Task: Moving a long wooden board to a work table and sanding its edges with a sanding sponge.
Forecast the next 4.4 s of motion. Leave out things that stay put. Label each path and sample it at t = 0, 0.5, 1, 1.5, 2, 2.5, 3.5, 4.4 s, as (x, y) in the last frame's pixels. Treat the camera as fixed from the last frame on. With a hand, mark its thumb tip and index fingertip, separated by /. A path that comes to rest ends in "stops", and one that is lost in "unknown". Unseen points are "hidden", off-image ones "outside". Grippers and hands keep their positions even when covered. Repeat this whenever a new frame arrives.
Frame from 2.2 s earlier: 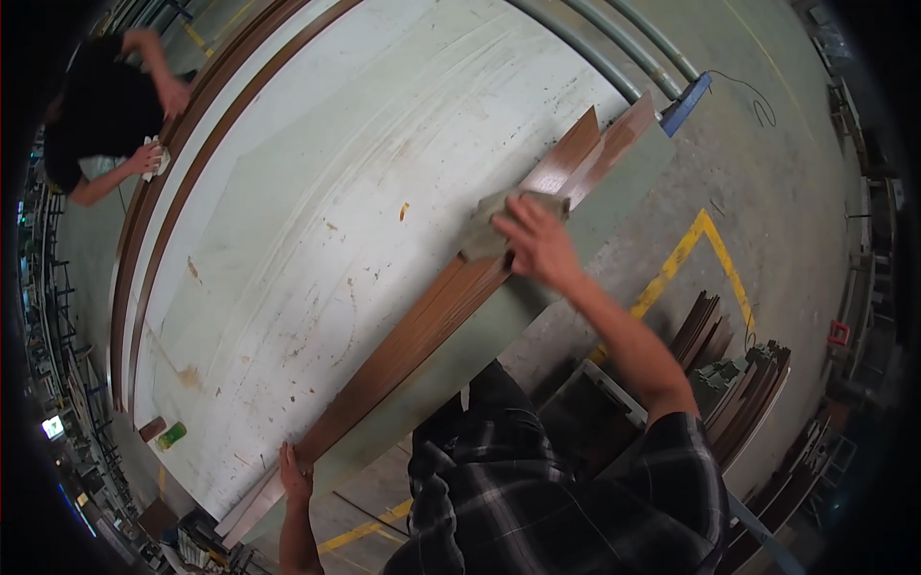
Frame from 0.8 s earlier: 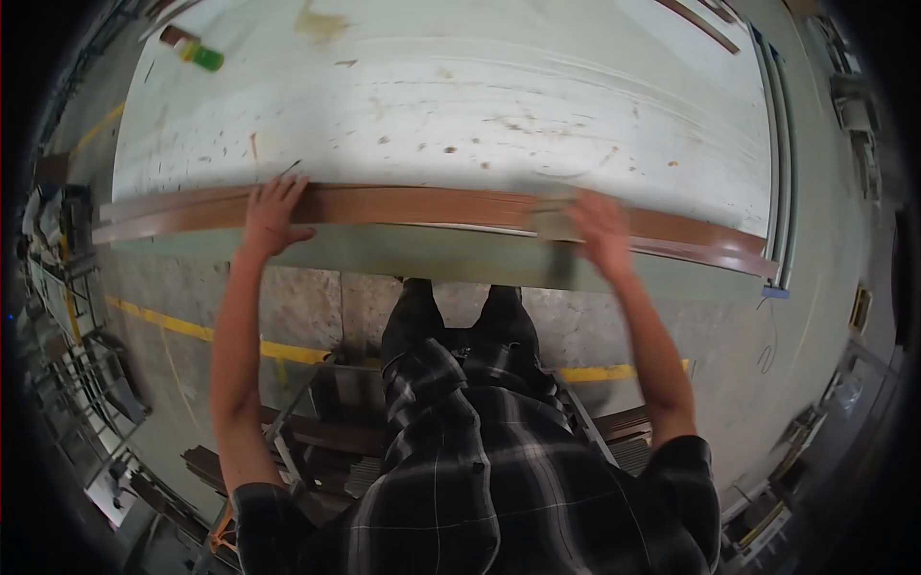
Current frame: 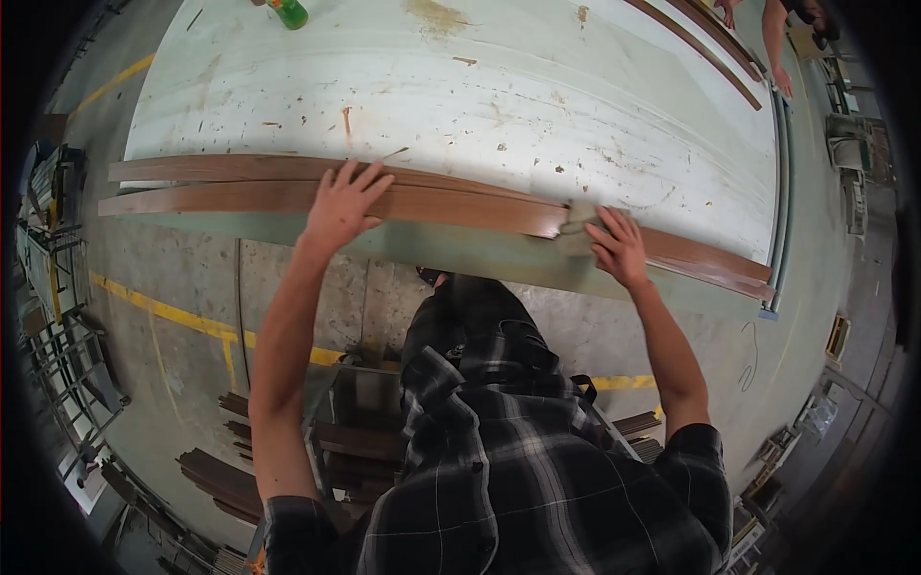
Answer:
grey-green wiping cloth: (580, 230) (466, 207) (483, 207) (500, 199) (483, 196) (482, 213) (472, 209) (222, 168)
long brown wooden board: (439, 207) (361, 201) (315, 199) (301, 177) (350, 188) (359, 190) (301, 177) (189, 168)
left hand: (373, 220)/(390, 174) (403, 221)/(408, 176) (179, 211)/(185, 211) (170, 188)/(175, 190) (169, 203)/(180, 189) (206, 188)/(209, 177) (181, 190)/(170, 173) (101, 178)/(106, 178)
right hand: (592, 247)/(585, 225) (485, 236)/(464, 217) (499, 222)/(478, 206) (526, 207)/(503, 183) (501, 214)/(478, 192) (506, 235)/(489, 212) (499, 233)/(466, 196) (236, 187)/(213, 167)

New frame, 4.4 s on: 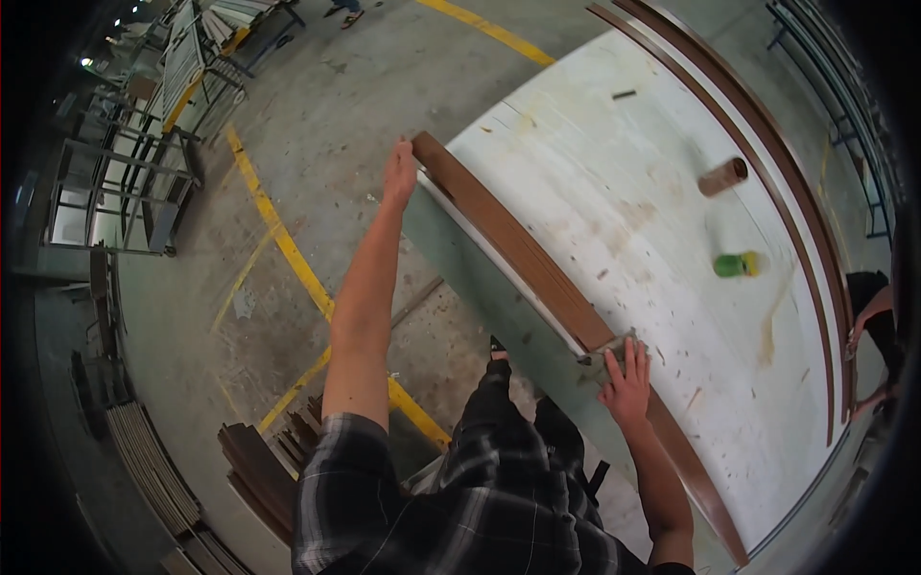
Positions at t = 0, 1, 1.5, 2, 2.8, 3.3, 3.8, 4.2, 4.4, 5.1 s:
grey-green wiping cloth: (612, 358) (409, 155) (602, 291) (691, 509) (733, 480) (717, 464) (688, 456) (665, 448) (660, 446) (663, 422)
long brown wooden board: (576, 313) (554, 279) (603, 350) (645, 425) (697, 414) (689, 355) stops
left hand: (404, 141)/(397, 137) (376, 137)/(387, 136) (508, 278)/(519, 251) (576, 352)/(609, 334) (591, 303)/(621, 283) (640, 308)/(670, 280) (654, 444)/(672, 426) (668, 444)/(667, 440) (664, 433)/(661, 429) (603, 406)/(600, 388)
right hand: (609, 385)/(609, 352) (420, 161)/(416, 143) (621, 257)/(603, 272) (679, 509)/(709, 490) (725, 467)/(741, 456) (725, 456)/(735, 454) (704, 456)/(704, 452) (680, 448)/(679, 439) (678, 438)/(681, 431) (646, 442)/(662, 423)

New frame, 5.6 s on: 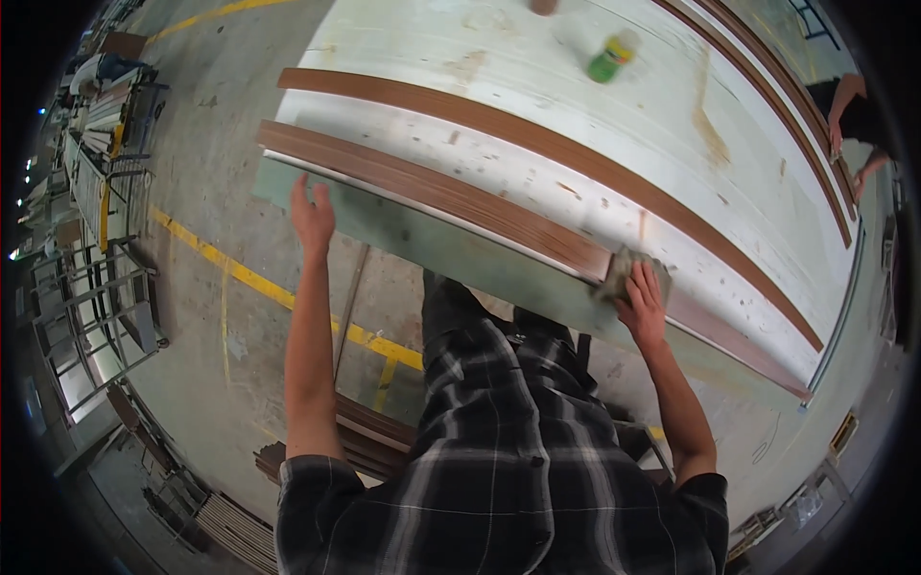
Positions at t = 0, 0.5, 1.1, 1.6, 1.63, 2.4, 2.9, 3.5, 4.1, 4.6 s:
grey-green wiping cloth: (630, 279) (337, 146) (361, 154) (292, 141) (290, 142) (338, 149) (350, 153) (533, 217) (506, 228) (541, 229)
long brown wooden board: (593, 262) (593, 262) (340, 156) (304, 158) (304, 158) (304, 158) (334, 169) (369, 159) (473, 201) (624, 273)
left hand: (322, 183)/(307, 171) (245, 144)/(253, 141) (272, 141)/(274, 129) (327, 210)/(314, 188) (327, 209)/(313, 188) (271, 187)/(266, 172) (283, 160)/(282, 118) (286, 155)/(293, 124) (381, 189)/(396, 155) (493, 237)/(513, 200)
right hand: (623, 301)/(624, 274) (340, 170)/(322, 145) (372, 200)/(340, 154) (324, 169)/(301, 144) (318, 168)/(296, 142) (349, 176)/(329, 153) (368, 181)/(346, 156) (537, 255)/(524, 223) (512, 246)/(506, 220) (549, 257)/(548, 244)

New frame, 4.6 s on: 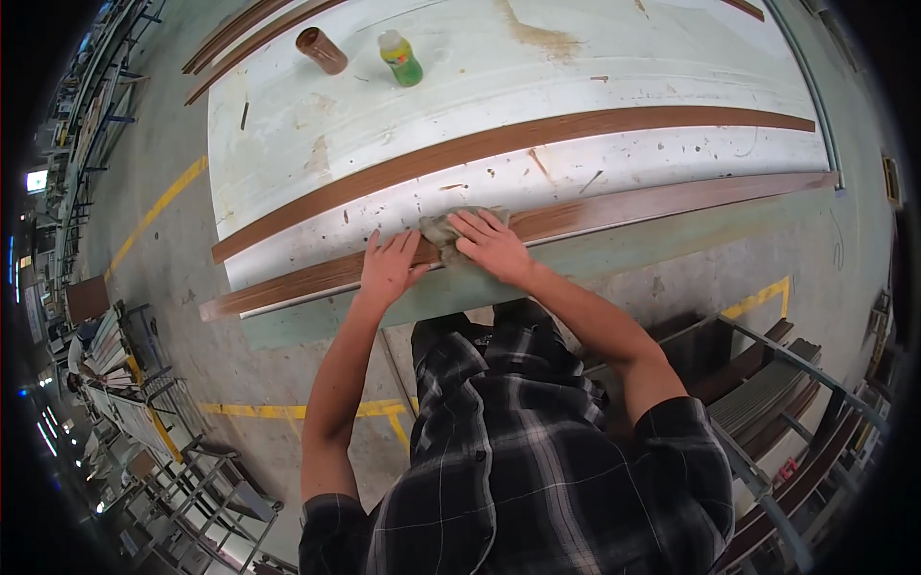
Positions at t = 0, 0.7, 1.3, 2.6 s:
grey-green wiping cloth: (455, 236) (463, 229) (637, 204) (634, 192)
long brown wooden board: (518, 227) (557, 220) (629, 209) (663, 199)
left hand: (424, 269)/(417, 230) (427, 267)/(420, 229) (466, 258)/(463, 214) (545, 242)/(545, 203)
right hand: (478, 253)/(469, 243) (479, 253)/(450, 241) (630, 228)/(622, 202) (629, 234)/(624, 202)

